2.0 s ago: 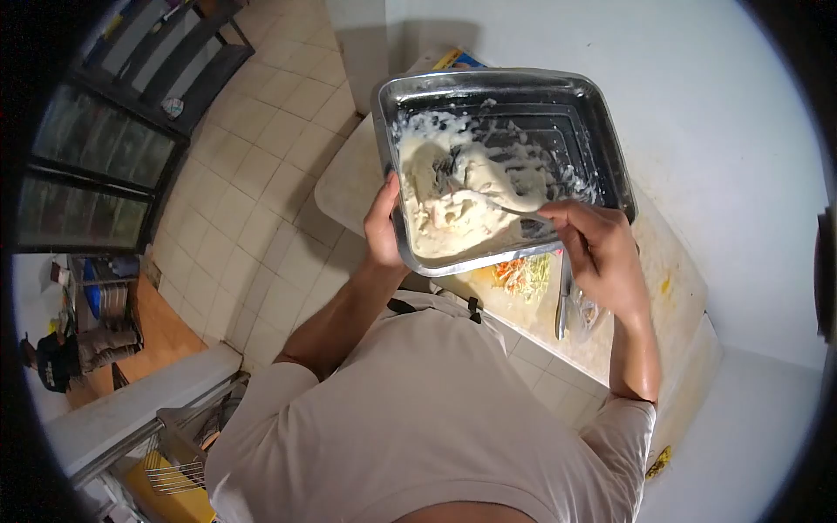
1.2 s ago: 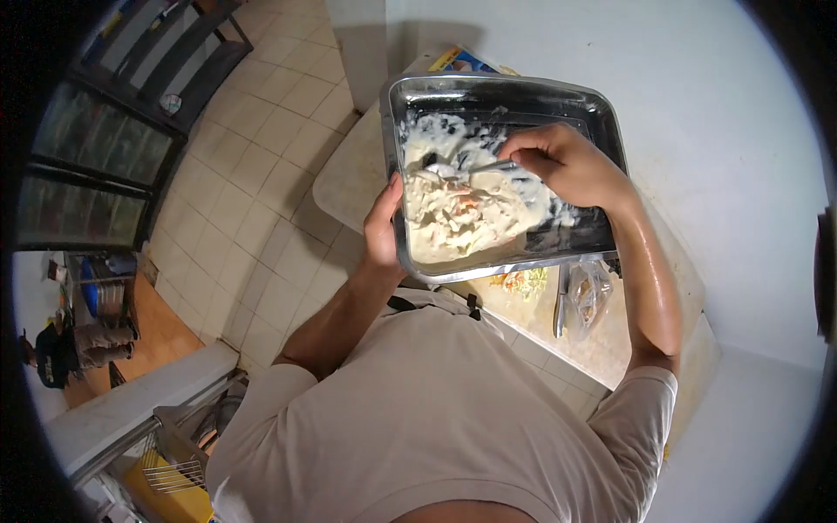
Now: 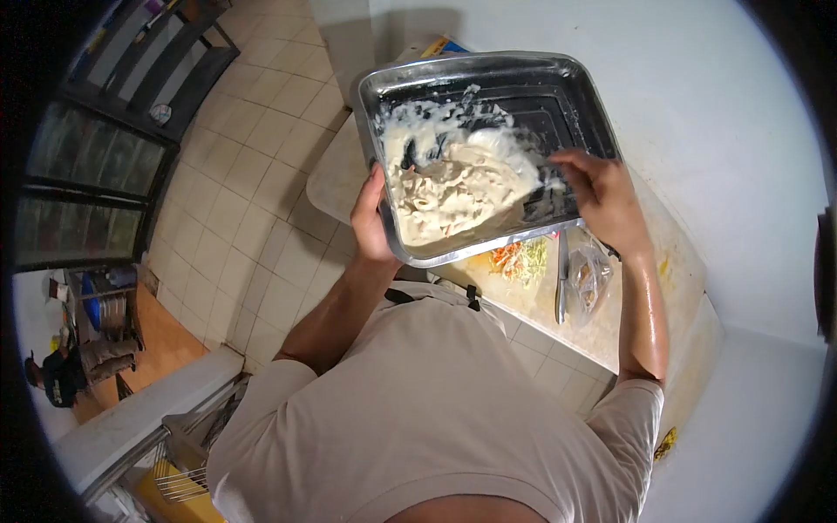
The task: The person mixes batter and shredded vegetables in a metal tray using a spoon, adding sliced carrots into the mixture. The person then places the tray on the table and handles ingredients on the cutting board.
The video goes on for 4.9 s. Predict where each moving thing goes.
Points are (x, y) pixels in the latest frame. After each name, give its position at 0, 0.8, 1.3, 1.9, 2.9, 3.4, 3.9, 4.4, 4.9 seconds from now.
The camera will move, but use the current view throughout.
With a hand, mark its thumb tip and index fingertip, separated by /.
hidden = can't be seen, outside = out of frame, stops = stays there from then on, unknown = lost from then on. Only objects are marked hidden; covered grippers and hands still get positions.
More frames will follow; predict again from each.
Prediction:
metal spoon: (521, 150) (481, 176) (488, 188) (506, 198) (508, 188) (511, 184) (521, 200) (533, 203) (539, 214)
left hand: (374, 168)/(413, 148) (374, 167)/(412, 146) (374, 172)/(414, 151) (383, 177)/(423, 155) (375, 164)/(416, 148) (378, 171)/(419, 150) (383, 178)/(420, 153) (386, 180)/(424, 155) (391, 186)/(426, 158)
right hand: (571, 173)/(560, 162) (541, 204)/(524, 181) (552, 207)/(533, 194) (546, 239)/(539, 221) (540, 239)/(535, 214) (550, 224)/(541, 203) (565, 235)/(555, 216) (572, 241)/(561, 225) (576, 255)/(566, 235)

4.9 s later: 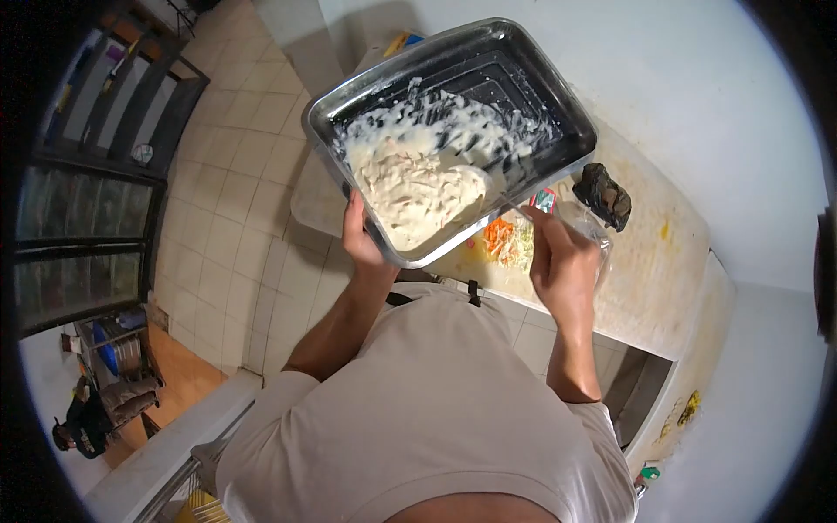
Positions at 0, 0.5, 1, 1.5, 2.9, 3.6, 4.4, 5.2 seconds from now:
metal spoon: (500, 196) (512, 196) (427, 213) (413, 218) (421, 238) (419, 230) stops
handful of carrot sticks: hidden hidden hidden (511, 231) (508, 234) (534, 224) (564, 184) (441, 184)
left hand: (351, 195)/(382, 161) (358, 195)/(387, 162) (343, 187)/(380, 157) (329, 182)/(361, 157) (339, 207)/(362, 180) (335, 193)/(362, 171) (332, 183)/(364, 164) (340, 190)/(367, 169)
right hand: (546, 231)/(531, 213) (560, 214)/(548, 204) (484, 258)/(461, 228) (559, 225)/(570, 209) (502, 213)/(504, 203) (535, 211)/(535, 209) (575, 172)/(564, 159) (463, 155)/(456, 145)

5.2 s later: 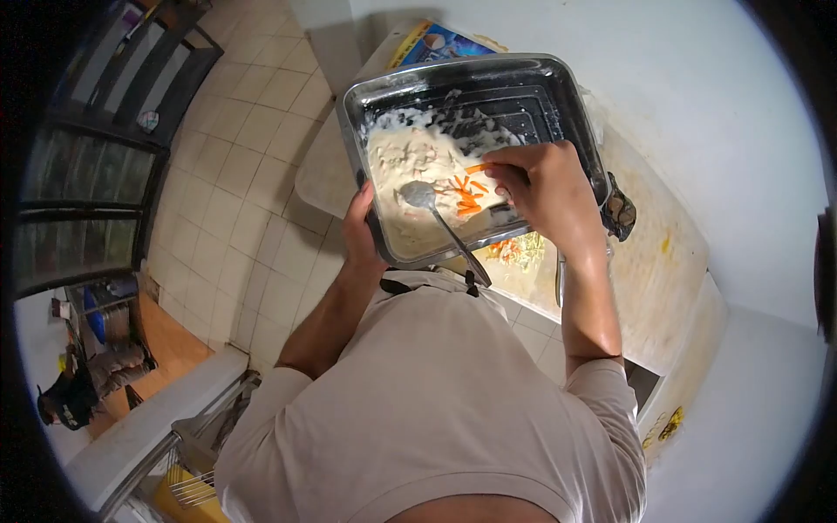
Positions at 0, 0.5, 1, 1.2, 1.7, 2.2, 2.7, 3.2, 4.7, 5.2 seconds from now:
rectangular metal tray: (468, 154) (465, 157) (465, 157) (466, 157) (464, 156) (465, 155) (469, 154) (467, 155) (448, 140) (448, 143)
metal spoon: (445, 226) (443, 226) (444, 225) (445, 225) (445, 222) (445, 222) (443, 224) (442, 224) (421, 206) (425, 211)
handful of carrot sticks: (471, 191) (466, 192) (466, 190) (465, 189) (465, 189) (464, 187) (469, 189) (468, 188) (429, 168) (430, 173)
left hand: (368, 184)/(395, 164) (367, 181)/(394, 165) (367, 183)/(395, 164) (366, 185)/(391, 166) (367, 185)/(396, 166) (365, 180)/(395, 159) (363, 179)/(397, 156) (363, 180)/(398, 155) (344, 180)/(363, 157) (348, 184)/(367, 163)
right hand: (497, 168)/(491, 157) (483, 157)/(481, 153) (456, 131)/(447, 128) (426, 129)/(415, 127) (413, 142)/(390, 139) (411, 134)/(397, 130) (450, 138)/(433, 131) (441, 147)/(424, 139) (513, 231)/(511, 228) (518, 227)/(518, 217)

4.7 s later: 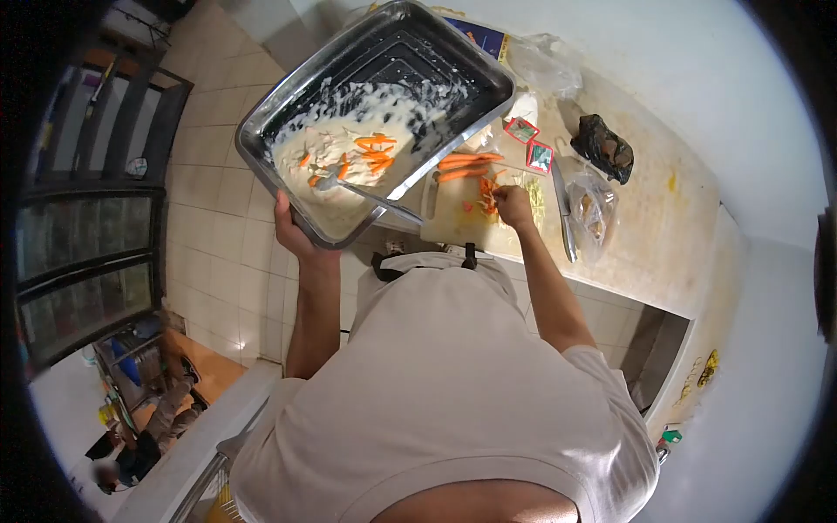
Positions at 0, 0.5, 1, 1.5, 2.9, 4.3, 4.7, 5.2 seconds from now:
rectangular metal tray: (375, 120) (376, 123) (375, 122) (377, 124) (353, 133) stops
metal spoon: (364, 196) (369, 200) (373, 202) (374, 201) (397, 167) (408, 171) (419, 140) (391, 178)
handful of carrot sticks: (374, 153) (378, 155) (379, 155) (379, 152) (359, 174) (371, 184) hidden hidden
left hand: (276, 192)/(295, 163) (280, 196)/(300, 168) (281, 198)/(297, 170) (282, 200)/(300, 170) (293, 214)/(315, 163) (298, 208)/(314, 166) (291, 208)/(312, 166) (288, 206)/(312, 165)
right hand: (496, 195)/(493, 192) (499, 190)/(497, 179) (472, 201)/(476, 201) (477, 201)/(483, 206) (440, 173)/(428, 165) (457, 184)/(441, 179) (480, 146)/(459, 136) (445, 162)/(429, 163)

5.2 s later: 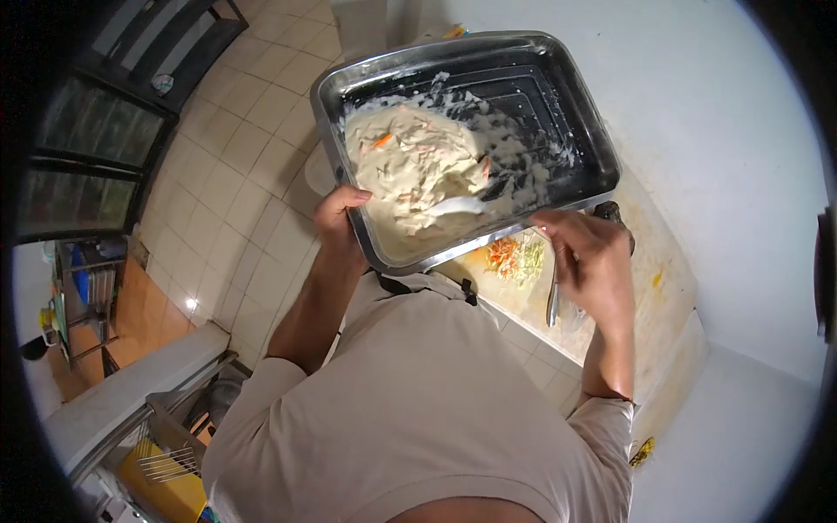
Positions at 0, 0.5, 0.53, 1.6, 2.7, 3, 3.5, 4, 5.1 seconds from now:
rectangular metal tray: (464, 146) (463, 146) (463, 146) (449, 170) (465, 173) (455, 176) (451, 176) stops
metal spoon: (497, 213) (544, 164) (546, 165) (429, 184) (475, 214) (422, 247) (442, 230) (432, 192) (429, 165)
left hand: (358, 190)/(393, 154) (355, 193)/(386, 152) (357, 194)/(386, 152) (340, 163)/(382, 153) (335, 166)/(384, 146) (329, 158)/(378, 147) (327, 159)/(380, 147) (328, 162)/(380, 150) (326, 168)/(371, 152)
right hand: (559, 222)/(545, 217) (596, 193)/(585, 183) (590, 195)/(579, 186) (497, 180)/(472, 172) (513, 232)/(501, 219) (482, 290)/(463, 270) (491, 278)/(486, 256) (492, 217)/(472, 201) (505, 158)/(483, 156)

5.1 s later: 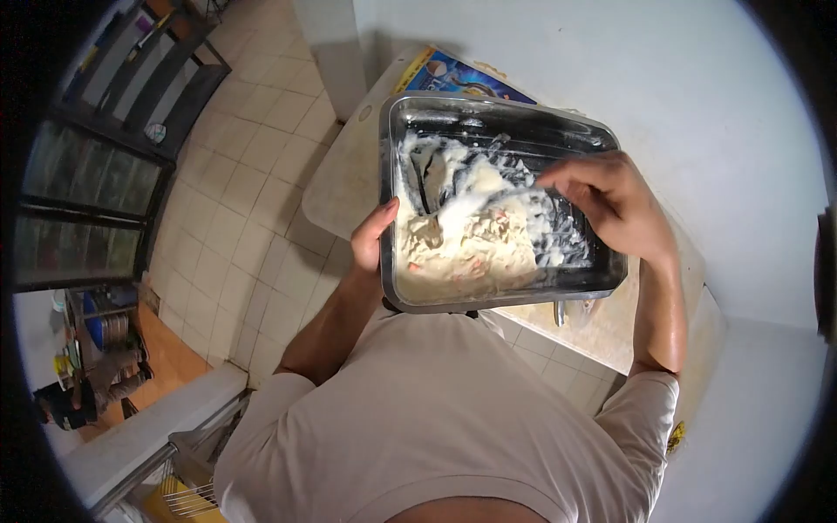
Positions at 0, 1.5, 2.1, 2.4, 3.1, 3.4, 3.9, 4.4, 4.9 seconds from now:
rectangular metal tray: (500, 203) (501, 193) (497, 199) (499, 199) (506, 186) (506, 186) (505, 187) (508, 185) (510, 170)
metal spoon: (500, 195) (500, 271) (508, 241) (504, 272) (535, 242) (533, 245) (510, 249) (549, 222) (532, 234)
left hand: (385, 201)/(425, 183) (393, 214)/(434, 187) (379, 213)/(422, 194) (383, 209)/(427, 190) (403, 213)/(441, 191) (402, 212)/(441, 191) (399, 211)/(435, 192) (405, 214)/(436, 193) (406, 218)/(437, 190)
right hand: (565, 185)/(547, 185) (563, 290)/(548, 279) (567, 250)/(548, 243) (564, 281)/(547, 274) (578, 285)/(572, 272) (572, 280)/(567, 266) (561, 271)/(550, 262) (582, 256)/(575, 242) (561, 264)/(562, 254)

